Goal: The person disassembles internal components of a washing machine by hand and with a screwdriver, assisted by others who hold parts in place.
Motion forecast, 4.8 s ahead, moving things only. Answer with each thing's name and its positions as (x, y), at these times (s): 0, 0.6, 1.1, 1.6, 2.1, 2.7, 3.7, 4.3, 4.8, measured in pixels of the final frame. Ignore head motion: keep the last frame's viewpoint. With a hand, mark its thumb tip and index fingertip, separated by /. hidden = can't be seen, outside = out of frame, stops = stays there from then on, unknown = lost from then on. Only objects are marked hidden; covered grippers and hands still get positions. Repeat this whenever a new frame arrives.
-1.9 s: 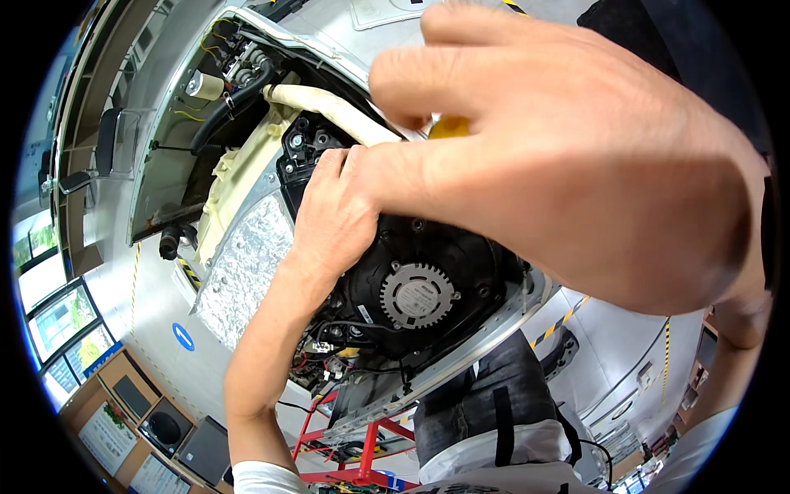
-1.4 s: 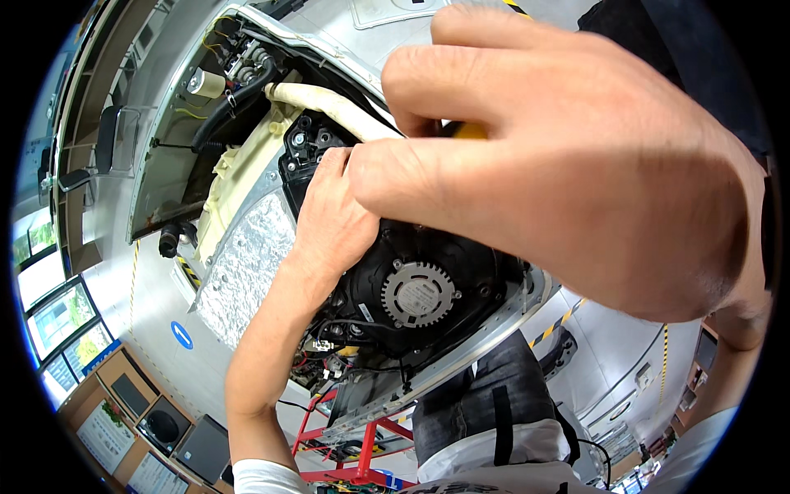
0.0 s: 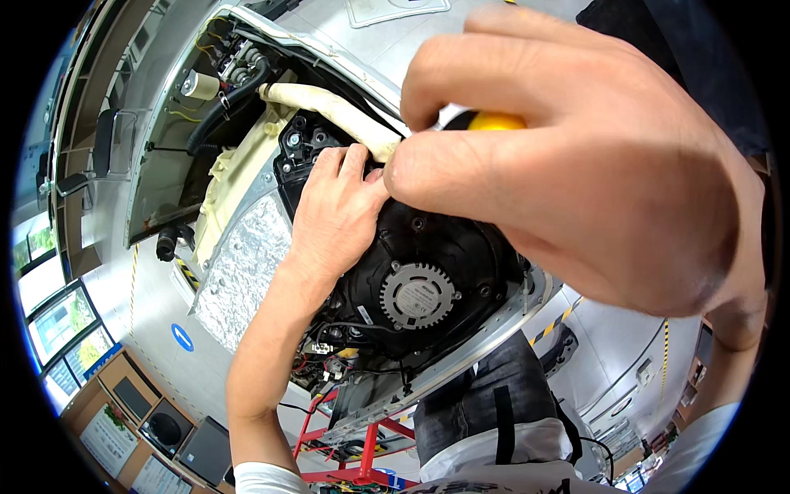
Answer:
yellow and black screwdriver: (484, 122) (480, 108) (466, 123) (464, 152) (462, 179) (461, 161) (494, 86) (485, 102) (493, 121)
right hand: (512, 195)/(492, 141) (512, 200)/(490, 150) (516, 205)/(490, 161) (491, 199)/(459, 158) (524, 198)/(500, 154) (517, 187)/(489, 142) (518, 190)/(489, 152) (522, 196)/(494, 159) (512, 192)/(478, 155)

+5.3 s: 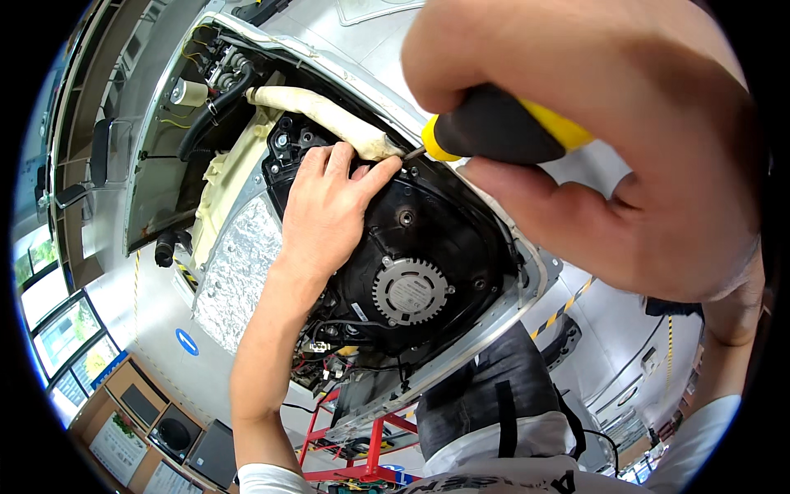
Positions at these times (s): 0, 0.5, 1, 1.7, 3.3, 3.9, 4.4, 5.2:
yellow and black screwdriver: (484, 131) (742, 229) (645, 492) outside (449, 467) (394, 413) (363, 370) (373, 340)
foil-covered dryer duct with black fan housing: (326, 269) (326, 269) (326, 269) (326, 269) (326, 269) (326, 269) (326, 269) (320, 249)
small silver screw: (402, 161) (502, 279) (362, 348) (401, 465) outside (262, 476) hidden hidden
left hand: (367, 176)/(392, 159) (376, 168)/(402, 151) (381, 321)/(420, 287) (404, 457)/(421, 471) outside (245, 457)/(262, 468) (188, 321)/(200, 313) (272, 198)/(267, 179)

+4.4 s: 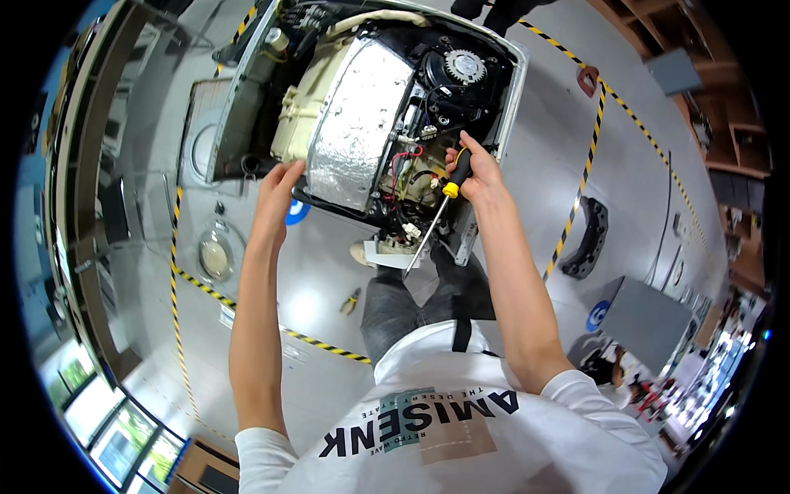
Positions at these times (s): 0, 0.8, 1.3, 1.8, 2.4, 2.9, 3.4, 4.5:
yellow and black screwdriver: (454, 184) (449, 168) (454, 174) (447, 171) stops
left hand: (302, 163)/(306, 171) (354, 75)/(332, 92) (358, 84)/(334, 98) (351, 86)/(330, 104) (371, 79)/(341, 88) (375, 78)/(348, 87) (367, 82)/(343, 93) (363, 81)/(338, 95)
right hand: (462, 131)/(458, 142) (479, 120)/(466, 135) (479, 126)/(469, 140) (470, 123)/(461, 137) stops

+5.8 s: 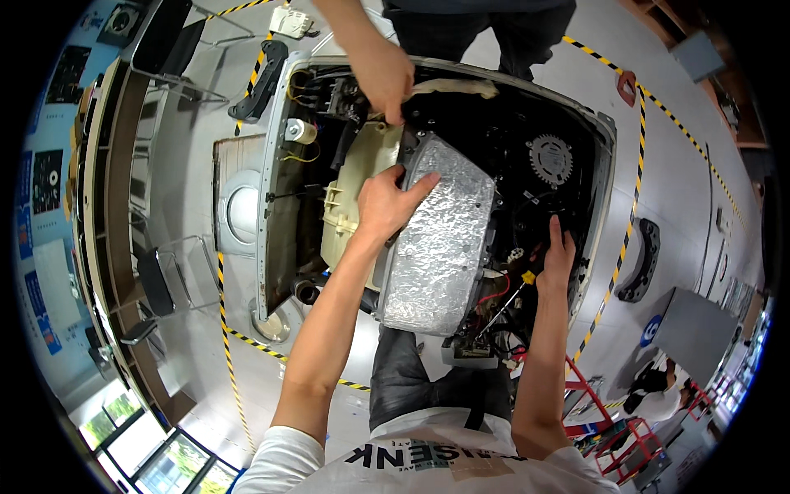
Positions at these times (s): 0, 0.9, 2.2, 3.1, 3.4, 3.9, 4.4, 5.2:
yellow and black screwdriver: (530, 275) (532, 284) (522, 300) (551, 294) (547, 292) (545, 291) (554, 287) (555, 278)
foil-covered dryer duct with black fan housing: (467, 210) (470, 207) (469, 225) (497, 216) (495, 216) (490, 230) (493, 240) (515, 267)
left hand: (431, 177)/(407, 190) (407, 159)/(402, 172) (401, 182)/(395, 200) (410, 168)/(411, 181) (412, 167)/(412, 181) (409, 171)/(409, 180) (409, 167)/(411, 178) (343, 262)/(353, 265)
right hand: (557, 215)/(551, 230) (558, 223)/(555, 223) (558, 244)/(556, 245) (574, 234)/(568, 231) (571, 232)/(566, 230) (570, 230)/(564, 231) (575, 229)/(565, 227) (579, 222)/(564, 225)

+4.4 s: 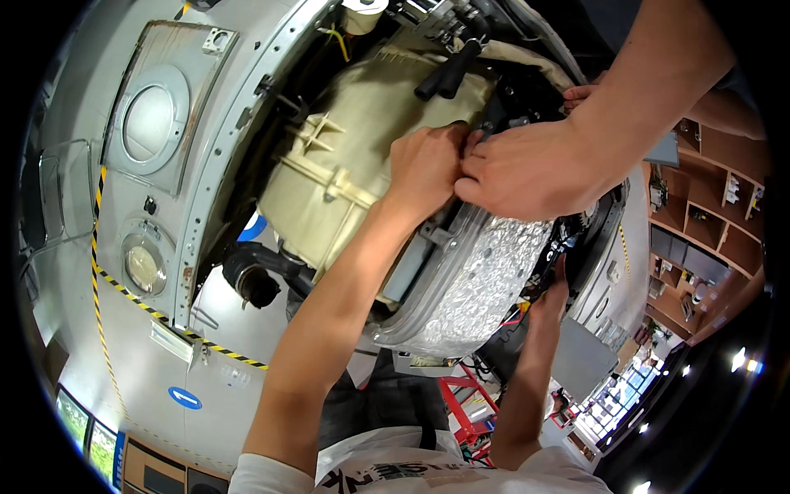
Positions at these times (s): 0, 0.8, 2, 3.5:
yellow and black screwdriver: (525, 304) (526, 295) (415, 389) hidden
foil-covered dryer duct with black fan housing: (504, 249) (486, 274) (465, 233) (424, 210)
left hand: (478, 138)/(461, 150) (350, 244)/(353, 249) (369, 308)/(352, 285) (326, 332)/(322, 301)
right hand: (561, 257)/(548, 250) (569, 252)/(550, 249) (419, 365)/(429, 346) (373, 332)/(385, 315)

